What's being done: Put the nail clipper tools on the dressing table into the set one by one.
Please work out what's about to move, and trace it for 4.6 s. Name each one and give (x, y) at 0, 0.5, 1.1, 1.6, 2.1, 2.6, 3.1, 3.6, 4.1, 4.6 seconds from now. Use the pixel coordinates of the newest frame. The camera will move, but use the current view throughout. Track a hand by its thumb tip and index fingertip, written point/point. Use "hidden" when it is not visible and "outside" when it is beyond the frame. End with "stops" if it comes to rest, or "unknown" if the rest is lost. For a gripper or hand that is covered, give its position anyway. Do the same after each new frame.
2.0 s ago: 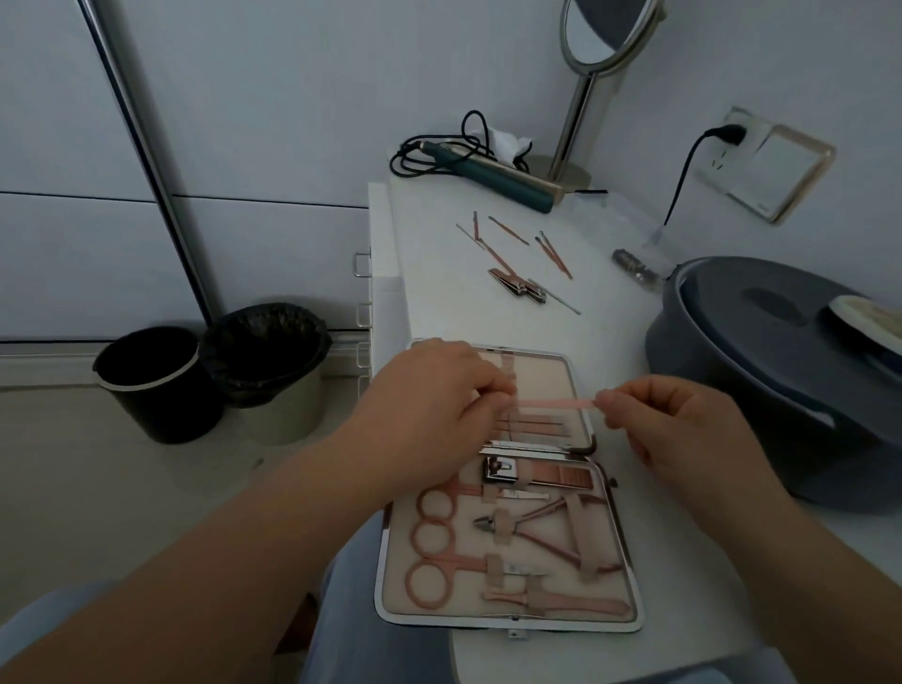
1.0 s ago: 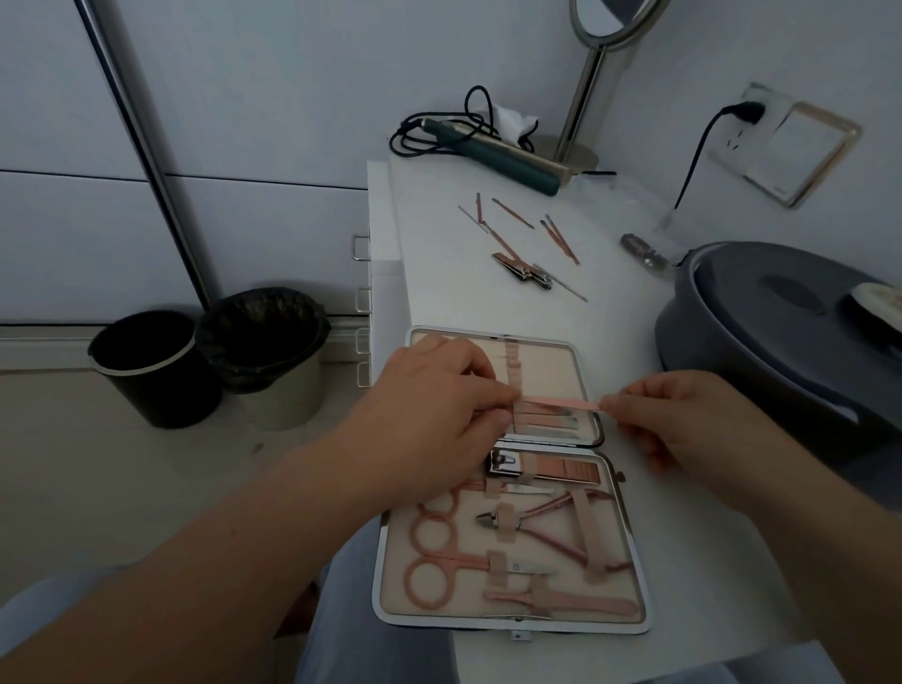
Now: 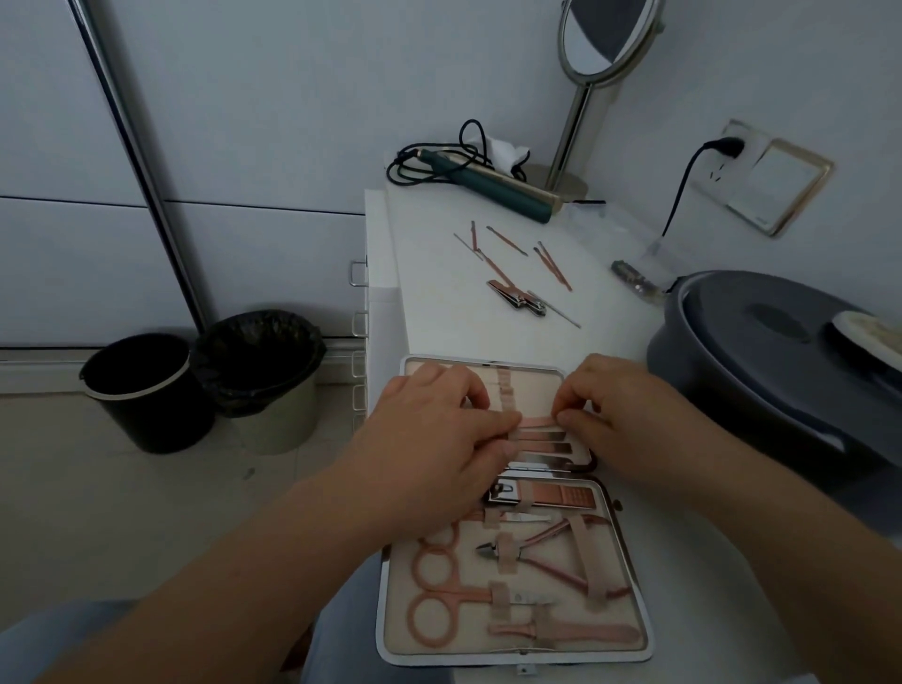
pink flat cuticle pusher: (533, 422) (529, 425) (526, 425) (511, 425) stops
pink-handled small blade: (474, 236) (474, 236) (474, 236) (474, 236) (474, 236) (460, 232) (457, 232) (442, 204) (434, 342) (525, 423)
left hand: (522, 433)/(530, 402) (516, 431)/(521, 414) (501, 426)/(501, 420) (451, 434)/(462, 420) (421, 380)/(435, 373) (401, 375)/(418, 366) (396, 369)/(413, 363) (398, 374)/(420, 372) (452, 419)/(460, 431) (461, 467)/(473, 493)
right hand: (546, 408)/(545, 419) (552, 409)/(545, 414) (554, 412)/(559, 426) (546, 415)/(551, 426) (464, 236)/(466, 258) (466, 242)/(475, 238) (473, 239)/(472, 239) (448, 224)/(447, 230) (438, 376)/(419, 398) (555, 378)/(542, 405)

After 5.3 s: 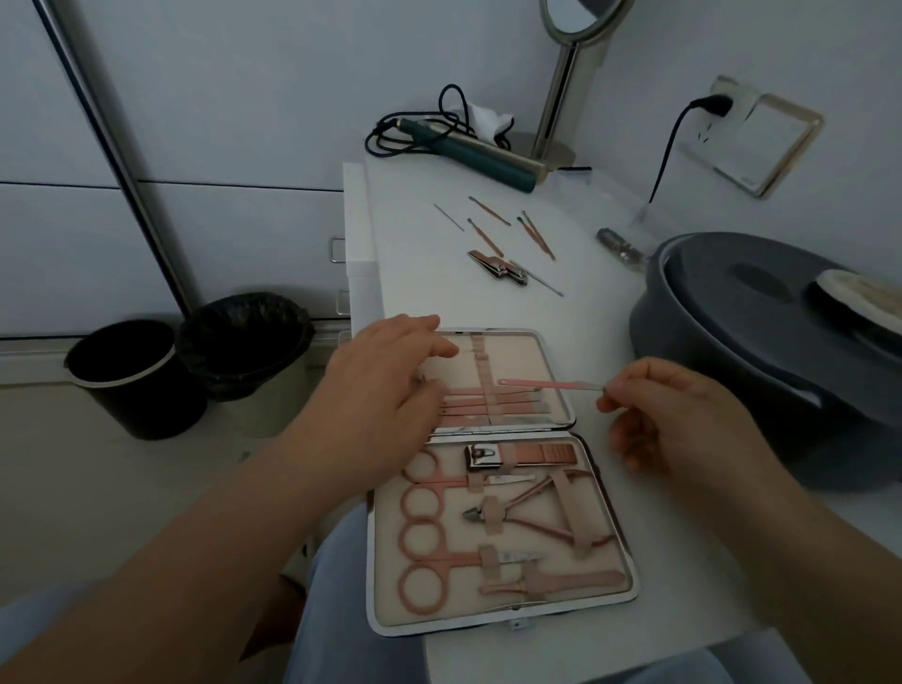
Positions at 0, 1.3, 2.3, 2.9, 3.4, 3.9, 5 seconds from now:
pink-handled small blade: (552, 385) (519, 387) (483, 386) (478, 387) (472, 385) (473, 389) (495, 389)
left hand: (435, 372)/(464, 337) (432, 377)/(471, 337) (435, 383)/(459, 365) (443, 389)/(470, 371) (437, 385)/(461, 369) (440, 391)/(462, 366) (405, 366)/(425, 360)
right hand: (603, 384)/(605, 403) (558, 392)/(569, 410) (482, 366)/(480, 372) (473, 362)/(471, 365) (475, 368)/(469, 374) (468, 380)/(466, 378) (507, 210)/(510, 220)

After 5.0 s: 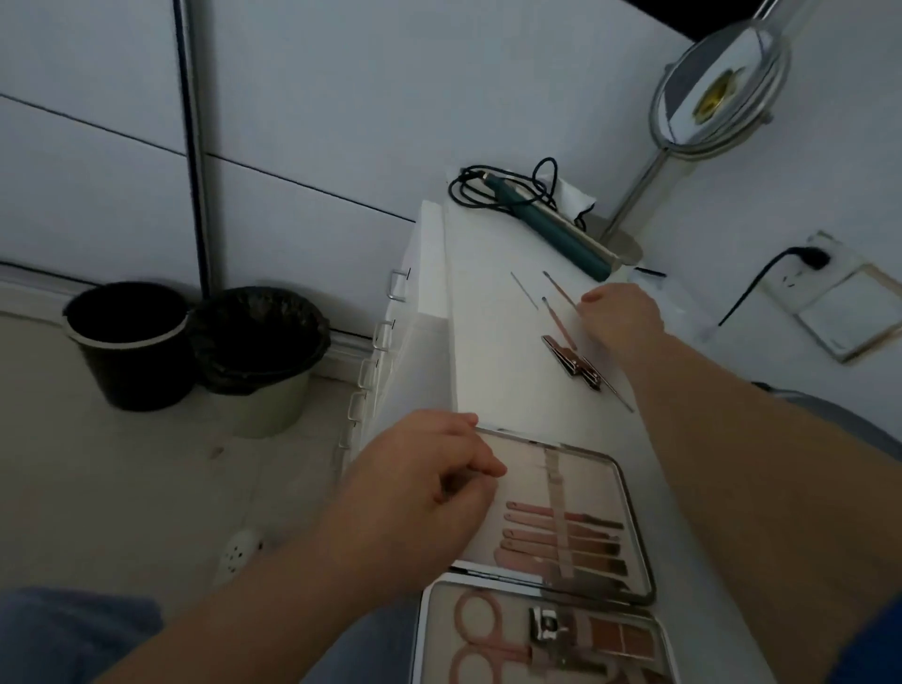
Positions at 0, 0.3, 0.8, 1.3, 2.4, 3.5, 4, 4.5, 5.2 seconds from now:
pink loop-ended extractor: (562, 290) (562, 293) (562, 292) (589, 308) (622, 570) (569, 504) (563, 506) (547, 502) (551, 503)
left hand: (491, 475)/(510, 472) (486, 471)/(507, 470) (486, 472)/(507, 476) (504, 452)/(519, 456) (620, 563)/(616, 567) (488, 505)/(554, 466) (521, 517)/(563, 462) (508, 521)/(552, 451) (473, 464)/(515, 464)
right hand: (589, 302)/(586, 310) (584, 307)/(591, 322) (575, 309)/(593, 312) (583, 346)/(577, 376) (682, 558)/(668, 591) (613, 503)/(632, 548) (590, 496)/(604, 516) (575, 495)/(596, 513) (592, 381)/(592, 409)

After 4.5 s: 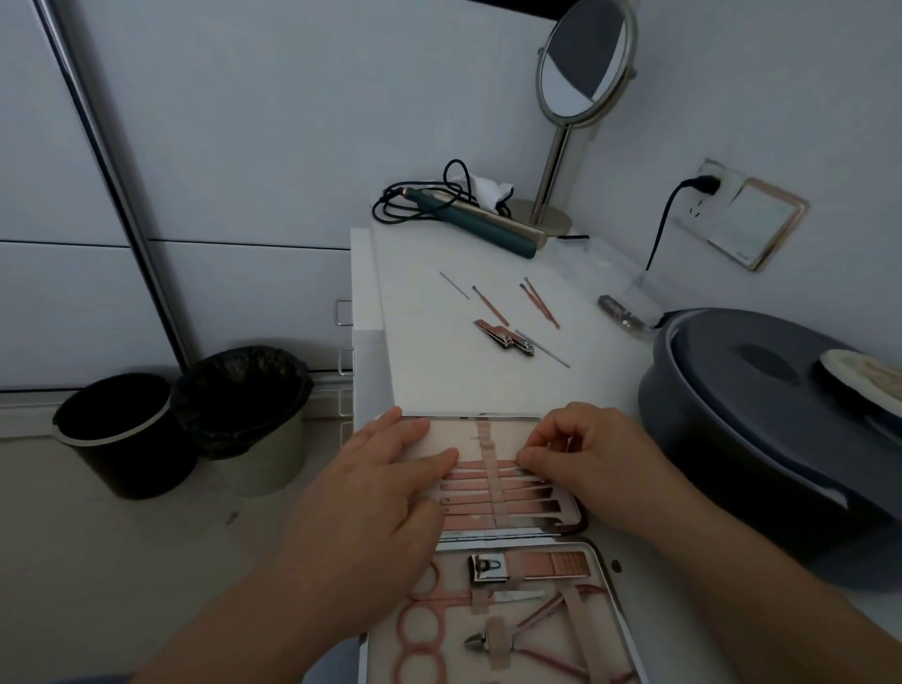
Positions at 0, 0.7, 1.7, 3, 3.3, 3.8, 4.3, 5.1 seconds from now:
pink needle tool with loop: (536, 302) (536, 302) (519, 306) (445, 441) (499, 477) (520, 462) (546, 455) (510, 452)
left hand: (427, 484)/(468, 416) (403, 447)/(429, 434) (403, 446)/(425, 444) (445, 452)/(481, 475) (490, 477)/(516, 495) (483, 465)/(495, 477) (444, 466)/(454, 434) (481, 482)/(490, 440)
right hand: (507, 451)/(525, 461) (499, 347)/(504, 371) (521, 313)/(543, 313) (474, 470)/(461, 452) (506, 476)/(495, 478) (573, 455)/(568, 452) (582, 447)/(575, 454) (534, 429)/(517, 438)

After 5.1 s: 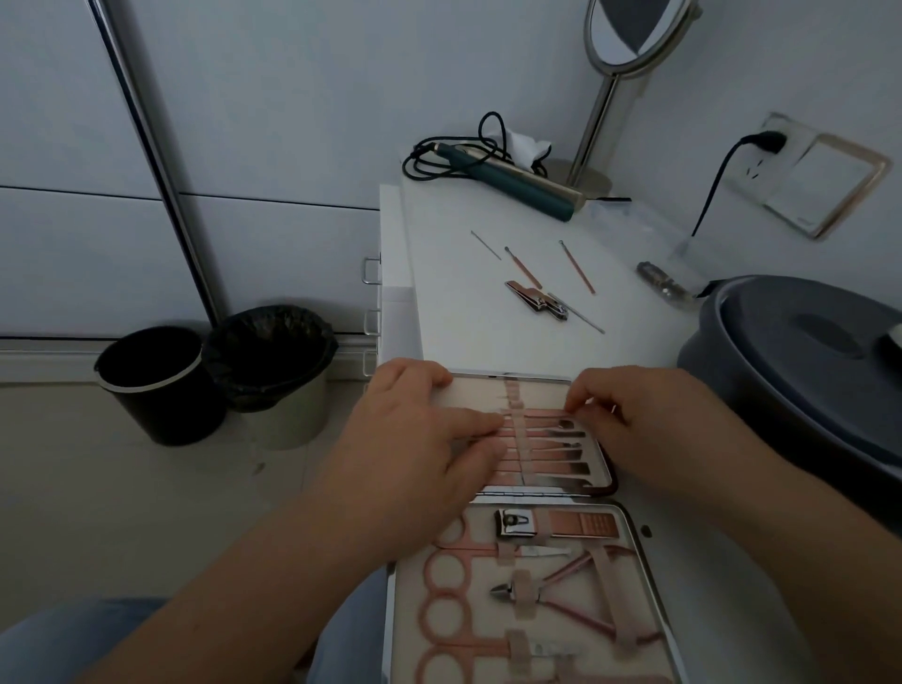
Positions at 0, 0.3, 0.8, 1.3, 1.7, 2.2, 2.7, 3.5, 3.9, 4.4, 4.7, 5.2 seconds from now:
pink needle tool with loop: (541, 413) (535, 412) (527, 413) (523, 413) (518, 414) (524, 424) stops
pink ear pick with metal scoop: (523, 267) (523, 267) (523, 267) (523, 267) (523, 267) (523, 267) (514, 258) (517, 234) (458, 329) (514, 434) (531, 444) (601, 410)
left hand: (513, 438)/(523, 399) (506, 438)/(505, 361) (507, 439)/(509, 391) (505, 434)/(498, 392) (508, 437)/(497, 391) (507, 456)/(499, 403) (448, 410)/(474, 396) (430, 411)/(461, 405) (447, 382)/(486, 396) (486, 464)/(507, 459) (492, 466)/(499, 478) (498, 421)/(509, 399)
right hand: (568, 391)/(549, 399) (561, 385)/(543, 380) (536, 396)/(529, 396) (541, 390)/(528, 395) (543, 395)/(530, 401) (551, 414)/(552, 428) (516, 255)/(512, 261) (523, 240)/(522, 258) (432, 357)/(413, 370) (537, 409)/(535, 393) (561, 444)/(563, 426) (644, 407)/(650, 412)

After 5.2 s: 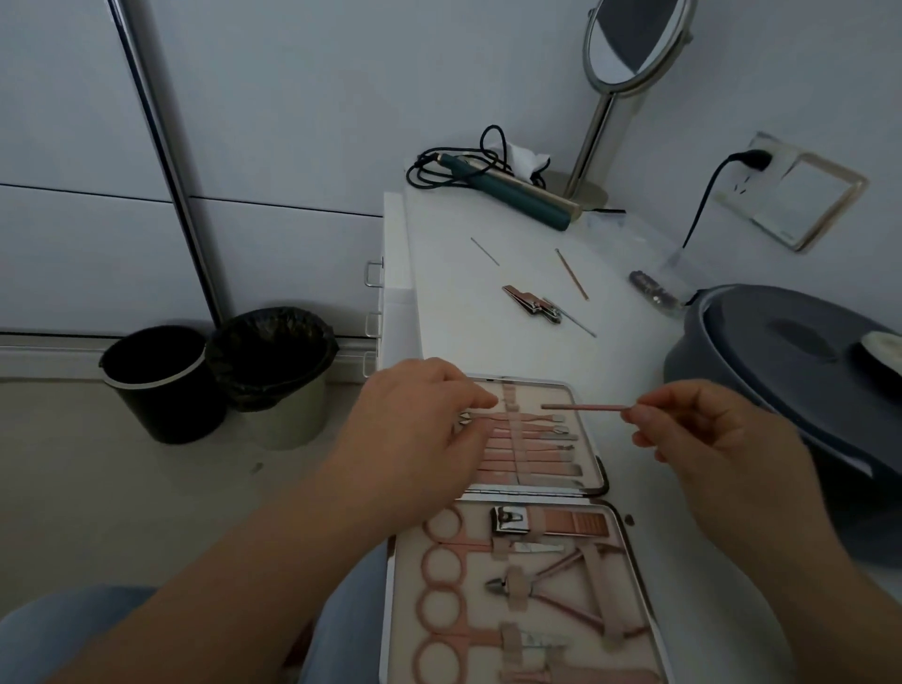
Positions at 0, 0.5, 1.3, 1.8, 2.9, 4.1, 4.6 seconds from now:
pink ear pick with metal scoop: (589, 408) (559, 404) (545, 405) (528, 406) (509, 425) (506, 427) hidden
thin silver spiral ear pick: (574, 319) (574, 319) (574, 319) (574, 319) (574, 319) (560, 310) (517, 409)
left hand: (490, 413)/(501, 393) (484, 423)/(496, 402) (491, 446)/(505, 380) (514, 458)/(510, 385) (502, 471)/(505, 398) (494, 437)/(497, 382) (527, 405)/(527, 433)
right hand: (627, 402)/(631, 406) (597, 408)/(599, 416) (564, 397)/(568, 405) (548, 392)/(540, 402) (532, 403)/(525, 412) (570, 324)/(562, 340) (514, 424)/(497, 448)

